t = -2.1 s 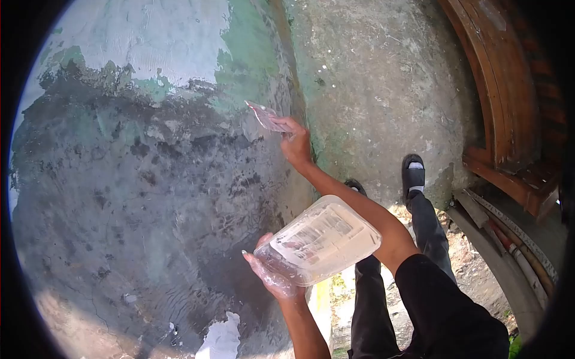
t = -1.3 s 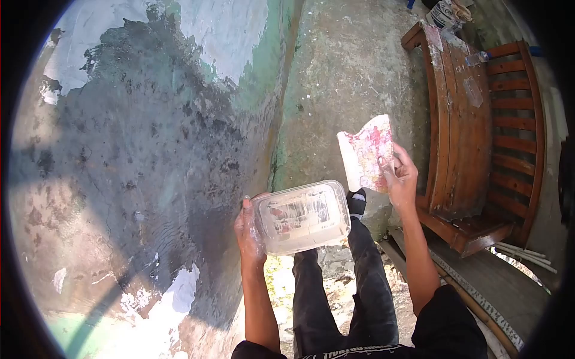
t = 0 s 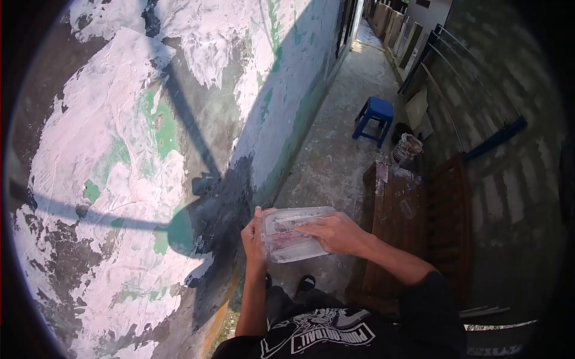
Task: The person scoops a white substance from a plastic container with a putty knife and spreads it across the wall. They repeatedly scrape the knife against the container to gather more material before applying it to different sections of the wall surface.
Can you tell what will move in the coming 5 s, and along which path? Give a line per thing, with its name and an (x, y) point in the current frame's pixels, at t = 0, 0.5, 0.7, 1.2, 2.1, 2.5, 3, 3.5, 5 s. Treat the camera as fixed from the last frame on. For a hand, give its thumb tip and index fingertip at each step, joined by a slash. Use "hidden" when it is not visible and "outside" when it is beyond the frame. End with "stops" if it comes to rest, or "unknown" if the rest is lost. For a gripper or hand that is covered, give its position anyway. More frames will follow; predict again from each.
clear plastic putty container: (298, 234) (303, 246) (304, 249) (304, 255) (297, 259) (301, 262) (297, 263) (290, 268) (248, 273)
pink plastic putty scraper: (289, 237) (294, 245) (295, 250) (297, 255) (286, 259) (289, 262) (288, 264) (292, 256) (251, 213)
left hand: (257, 210)/(275, 213) (262, 223)/(278, 228) (264, 227)/(278, 232) (265, 235)/(278, 239) (257, 240)/(276, 245) (260, 242)/(279, 248) (259, 242)/(273, 247) (255, 244)/(268, 247) (223, 256)/(232, 258)
right hand: (317, 237)/(295, 227) (313, 243)/(296, 236) (311, 247)/(296, 239) (311, 252)/(296, 241) (301, 257)/(288, 249) (303, 262)/(290, 253) (302, 261)/(289, 252) (300, 251)/(289, 241) (251, 221)/(255, 211)

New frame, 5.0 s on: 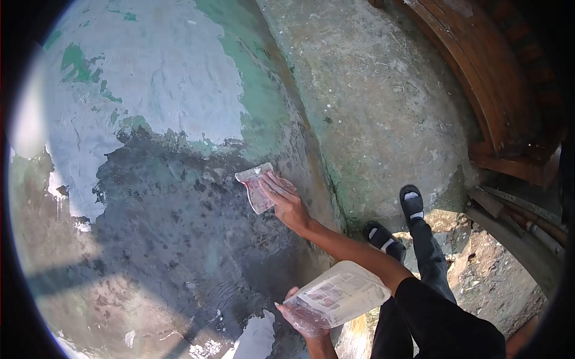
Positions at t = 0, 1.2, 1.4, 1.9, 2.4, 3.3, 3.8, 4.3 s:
pink plastic putty scraper: (261, 188) (282, 193) (262, 184) (262, 190) (275, 201) (241, 211) (258, 230) (260, 238)
left hand: (274, 306)/(294, 290) (276, 294)/(295, 278) (274, 298)/(292, 281) (277, 303)/(295, 287) (277, 309)/(296, 293) (273, 313)/(290, 296) stops
right hand: (275, 196)/(263, 180) (294, 202)/(280, 187) (276, 195)/(263, 178) (280, 203)/(264, 185) (289, 210)/(276, 195) (261, 214)/(241, 210) (278, 236)/(258, 230) (278, 242)/(260, 236)

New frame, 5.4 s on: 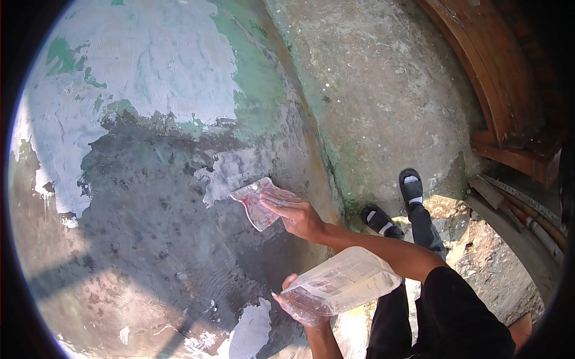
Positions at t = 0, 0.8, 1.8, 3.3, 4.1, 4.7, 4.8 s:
clear plastic putty container: (341, 283) (336, 271) hidden hidden hidden hidden hidden
pink plastic putty scraper: (262, 203) (342, 192) hidden hidden hidden hidden hidden
left hand: (271, 296)/(291, 277) (267, 282)/(291, 263) unknown
right hand: (281, 209)/(262, 196) (351, 203)/(350, 187) unknown

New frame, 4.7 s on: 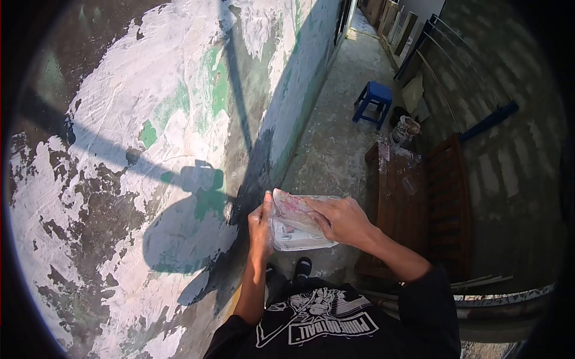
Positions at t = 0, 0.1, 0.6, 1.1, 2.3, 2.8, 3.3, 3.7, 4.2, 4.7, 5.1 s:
pink plastic putty scraper: (296, 211) (295, 213) (293, 218) (296, 215) (292, 230) (296, 233) (297, 239) (297, 229) (296, 236) (301, 231) (291, 228)
right hand: (314, 216)/(306, 199) (314, 221)/(304, 204) (315, 226)/(301, 210) (325, 221)/(306, 206) (322, 234)/(300, 225) (320, 233)/(303, 224) (317, 235)/(302, 228) (319, 230)/(303, 220) (316, 237)/(302, 227) (319, 228)/(306, 218) (309, 229)/(297, 218)

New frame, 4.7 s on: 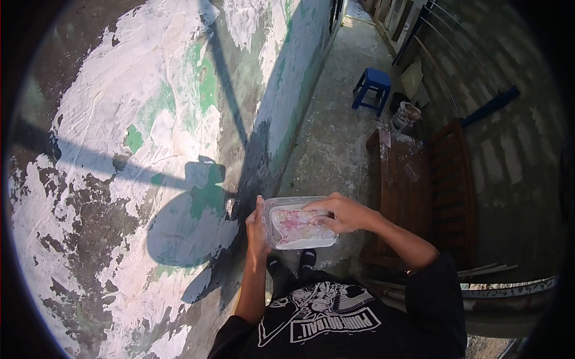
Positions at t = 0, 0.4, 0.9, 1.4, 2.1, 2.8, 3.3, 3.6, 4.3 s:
clear plastic putty container: (300, 223) (297, 222) (298, 223) (290, 223) (287, 224) (273, 250) (274, 266) (273, 267) (263, 267)
pink plastic putty scraper: (299, 225) (289, 222) (284, 218) (280, 225) (277, 220) (314, 194) (289, 207) (274, 200) (257, 172)
left hand: (259, 199)/(278, 205) (255, 197)/(275, 203) (259, 195)/(275, 203) (250, 195)/(267, 206) (247, 195)/(262, 205) (241, 223)/(257, 231) (246, 245)/(258, 250) (248, 249)/(256, 255) (234, 251)/(243, 255)
right hand: (318, 222)/(303, 212) (307, 223)/(295, 212) (305, 219)/(292, 208) (298, 226)/(285, 215) (295, 217)/(281, 207) (319, 197)/(322, 188) (292, 212)/(292, 209) (278, 209)/(278, 205) (259, 186)/(262, 173)

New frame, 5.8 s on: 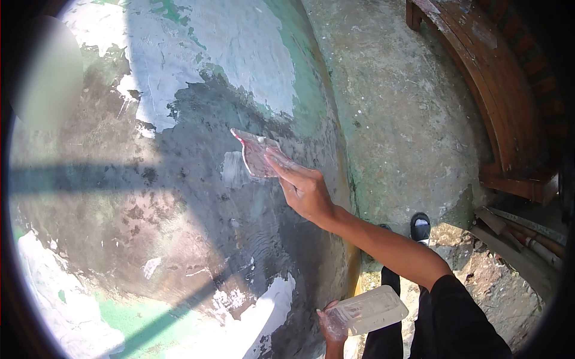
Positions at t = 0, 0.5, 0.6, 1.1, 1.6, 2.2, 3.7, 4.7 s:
clear plastic putty container: (366, 311) (368, 311) (369, 310) (369, 310) (372, 310) (372, 314) outside outside
pink plastic putty scraper: (261, 154) (271, 160) (260, 156) (270, 150) (255, 165) (234, 200) hidden hidden
left hand: (315, 314)/(333, 303) (317, 312)/(338, 302) (317, 313)/(336, 303) (318, 311)/(337, 302) (321, 310)/(342, 301) (321, 316)/(339, 305) outside outside
right hand: (284, 178)/(270, 154) (294, 187)/(278, 161) (282, 182)/(266, 158) (292, 175)/(279, 153) (284, 188)/(268, 164) (262, 220)/(240, 203) unknown

